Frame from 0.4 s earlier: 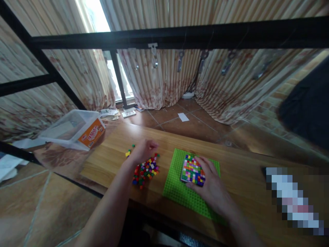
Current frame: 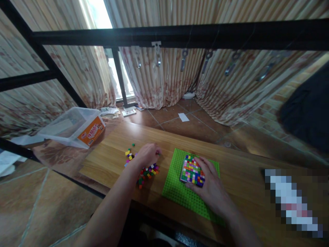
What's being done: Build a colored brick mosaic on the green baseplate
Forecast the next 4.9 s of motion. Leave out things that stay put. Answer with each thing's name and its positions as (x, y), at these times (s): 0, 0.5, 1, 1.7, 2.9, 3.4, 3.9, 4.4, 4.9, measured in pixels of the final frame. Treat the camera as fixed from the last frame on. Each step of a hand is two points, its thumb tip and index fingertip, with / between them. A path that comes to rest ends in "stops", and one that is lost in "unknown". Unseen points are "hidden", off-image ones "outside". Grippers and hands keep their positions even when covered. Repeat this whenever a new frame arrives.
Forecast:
left hand: (156, 156)/(162, 158) (172, 152)/(176, 154) (182, 156)/(185, 155) (187, 157)/(187, 155) (186, 159)/(187, 158) (185, 161)/(189, 160) stops
right hand: (189, 181)/(194, 159) (188, 181)/(193, 158) (188, 181)/(193, 158) (193, 174)/(195, 158) (201, 159)/(196, 159) (195, 159)/(191, 157) (192, 159)/(192, 158) (192, 160)/(192, 158) (197, 155)/(191, 159)

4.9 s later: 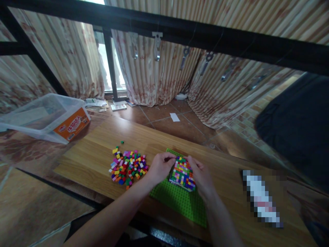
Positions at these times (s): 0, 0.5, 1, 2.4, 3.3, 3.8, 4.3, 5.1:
left hand: (175, 160)/(179, 160) (174, 161)/(180, 159) (173, 161)/(181, 158) (175, 156)/(175, 151) (181, 161)/(180, 154) (178, 162)/(183, 158) stops
right hand: (188, 156)/(181, 159) (185, 159)/(181, 159) (185, 160)/(181, 159) (189, 161)/(187, 157) (186, 162)/(184, 161) (186, 162)/(186, 160) (185, 163)/(185, 160) (184, 168)/(187, 155)

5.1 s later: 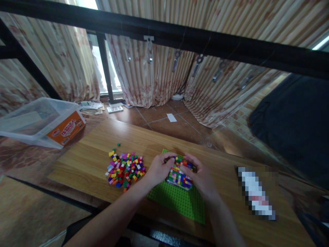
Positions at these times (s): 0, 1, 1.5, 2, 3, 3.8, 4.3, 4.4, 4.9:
left hand: (174, 160)/(180, 158) (140, 160)/(142, 161) (159, 154)/(160, 157) (181, 163)/(180, 161) (174, 163)/(176, 157) (174, 163)/(176, 158) (141, 149)/(142, 151) (136, 152)/(137, 154) (132, 158)/(138, 158)
right hand: (180, 168)/(183, 155) (178, 180)/(183, 157) (184, 167)/(184, 158) (180, 167)/(177, 165) (185, 160)/(183, 159) (183, 160)/(182, 159) (185, 160)/(184, 157) (184, 161)/(184, 158) (184, 161)/(183, 160)

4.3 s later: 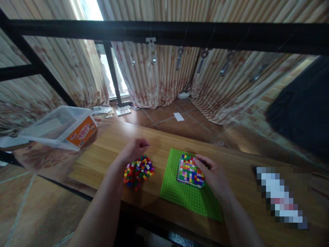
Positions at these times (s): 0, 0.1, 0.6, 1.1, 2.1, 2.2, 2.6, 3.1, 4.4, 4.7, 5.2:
small purple brick: hidden hidden hidden hidden hidden hidden (188, 164) (179, 154) hidden hidden hidden
left hand: (150, 149)/(151, 150) (145, 152)/(146, 154) (141, 158)/(147, 158) (151, 155)/(153, 156) (188, 166)/(191, 159) (189, 165)/(191, 159) (190, 166)/(190, 159) (178, 155)/(183, 155) (182, 162)/(186, 162) stops
right hand: (194, 160)/(194, 157) (194, 160)/(193, 158) (194, 161)/(193, 159) (194, 161)/(193, 160) (189, 164)/(186, 164) (190, 164)/(188, 164) (192, 163)/(190, 164) (201, 159)/(199, 159) (194, 160)/(193, 159) (197, 156)/(192, 160) (195, 157)/(191, 159)

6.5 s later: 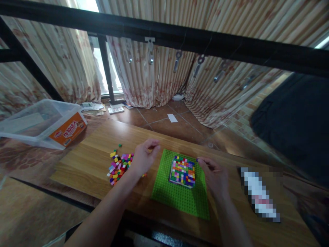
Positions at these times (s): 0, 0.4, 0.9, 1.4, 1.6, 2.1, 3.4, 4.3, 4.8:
small green brick: (120, 145) (126, 145) (135, 144) (143, 144) (162, 149) (179, 158) hidden hidden hidden
left hand: (159, 147)/(160, 143) (123, 143)/(123, 139) (121, 147)/(124, 147) (143, 145)/(145, 145) (161, 151)/(163, 151) (179, 163)/(179, 157) (174, 161)/(178, 160) (174, 163)/(178, 161) (152, 156)/(155, 157)
right hand: (199, 159)/(197, 161) (192, 160)/(189, 161) (191, 161)/(188, 161) (191, 161)/(187, 162) (191, 161)/(187, 162) (188, 162)/(184, 160) (195, 163)/(192, 154) (192, 161)/(192, 154) (191, 162)/(192, 155)

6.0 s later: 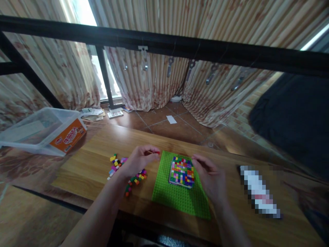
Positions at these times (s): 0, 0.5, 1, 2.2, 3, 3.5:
small red brick: (158, 153) (176, 160) (174, 161) (172, 160) (174, 162) (175, 160)
left hand: (159, 157)/(160, 155) (177, 162)/(175, 160) (182, 167)/(179, 165) (175, 162)/(172, 160) (177, 162)/(174, 160) (180, 163)/(179, 160)
right hand: (193, 161)/(192, 157) (176, 167)/(176, 166) (181, 167)/(178, 167) (193, 163)/(190, 163) (192, 164)/(189, 164) (186, 165)/(184, 162)

